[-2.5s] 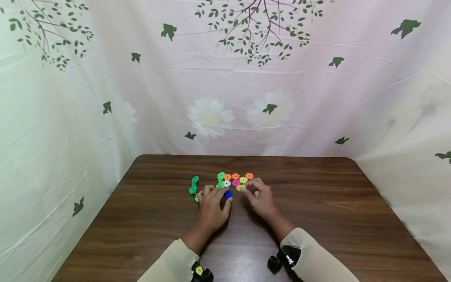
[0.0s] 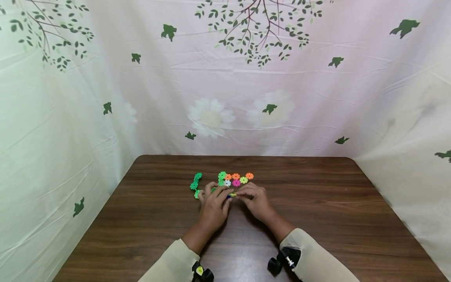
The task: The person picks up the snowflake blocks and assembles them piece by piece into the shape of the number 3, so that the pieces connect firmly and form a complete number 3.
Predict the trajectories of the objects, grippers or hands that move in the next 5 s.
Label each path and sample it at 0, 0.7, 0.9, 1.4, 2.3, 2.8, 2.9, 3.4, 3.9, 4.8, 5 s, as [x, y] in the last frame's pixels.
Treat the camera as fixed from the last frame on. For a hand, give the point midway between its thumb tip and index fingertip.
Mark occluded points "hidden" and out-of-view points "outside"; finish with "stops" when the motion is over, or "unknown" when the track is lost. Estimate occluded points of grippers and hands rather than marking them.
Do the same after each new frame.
yellow snowflake block: [244, 180] [244, 180] [244, 180] [244, 180] [243, 179] [243, 180] [243, 181] [245, 181] [244, 178] [241, 185] [240, 189]
right hand: [238, 197] [242, 194] [242, 193] [246, 184] [246, 179] [245, 181] [245, 182] [245, 182] [246, 177] [244, 186] [243, 191]

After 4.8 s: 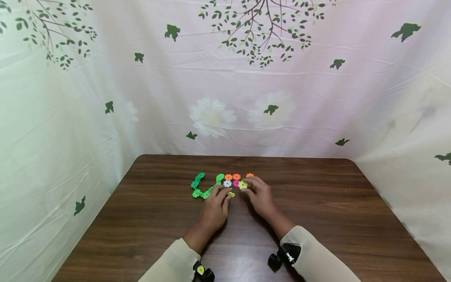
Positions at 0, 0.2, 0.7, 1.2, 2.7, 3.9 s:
yellow snowflake block: [242, 185] [241, 189] [240, 191] [238, 193] [235, 195] [234, 196]
right hand: [245, 186] [244, 191] [242, 195] stops

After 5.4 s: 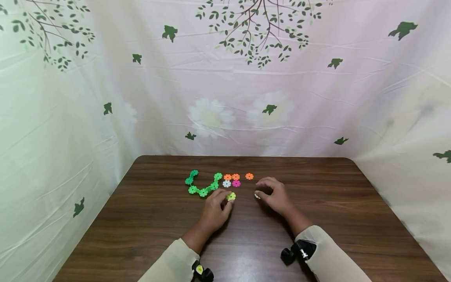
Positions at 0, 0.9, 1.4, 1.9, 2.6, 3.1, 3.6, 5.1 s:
white snowflake block: [257, 196] [257, 192] [253, 193] [248, 193] [243, 196] [242, 198] [242, 198] [237, 196]
left hand: [236, 199] [236, 199] [237, 200] [239, 201] [241, 203] [241, 205] [241, 207] [239, 201]
right hand: [259, 190] [259, 195] [255, 197] [252, 196] [247, 200] [245, 202] [245, 204] [242, 193]

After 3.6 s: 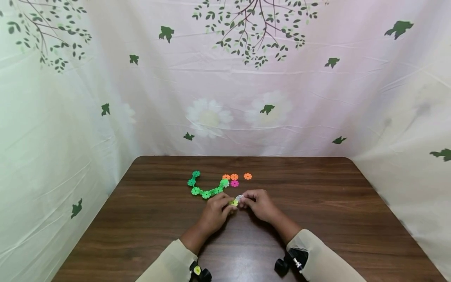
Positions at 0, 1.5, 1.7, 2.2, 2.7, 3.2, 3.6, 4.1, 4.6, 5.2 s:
white snowflake block: [225, 184] [225, 184] [225, 184] [225, 184] [225, 184] [225, 184] [227, 183] [229, 181] [233, 183] [238, 187]
right hand: [243, 204] [240, 193] [238, 188] [231, 185] [229, 185] [229, 186] [232, 186] [235, 184] [240, 186] [243, 186]

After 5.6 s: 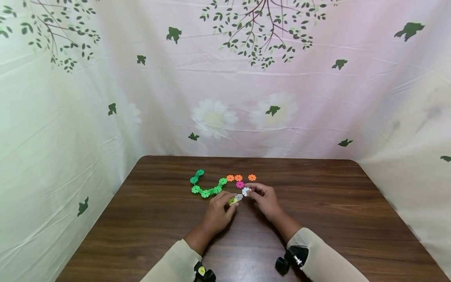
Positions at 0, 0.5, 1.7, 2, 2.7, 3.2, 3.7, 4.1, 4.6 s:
white snowflake block: [246, 191] [244, 193] [241, 195] [240, 198] stops
right hand: [249, 190] [247, 193] [244, 197] [244, 200] [245, 197] [247, 190] [246, 186] stops

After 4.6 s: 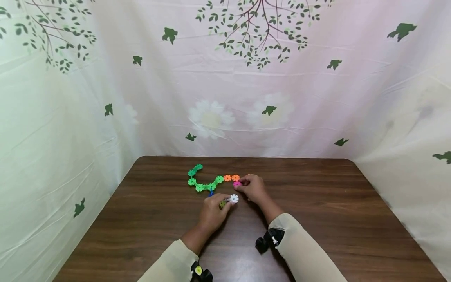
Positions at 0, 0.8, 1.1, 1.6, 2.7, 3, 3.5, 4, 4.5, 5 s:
pink snowflake block: [237, 184] [239, 186] [238, 189] [239, 190] [237, 192] [237, 193] stops
right hand: [240, 186] [242, 188] [241, 190] [242, 193] [241, 196] stops

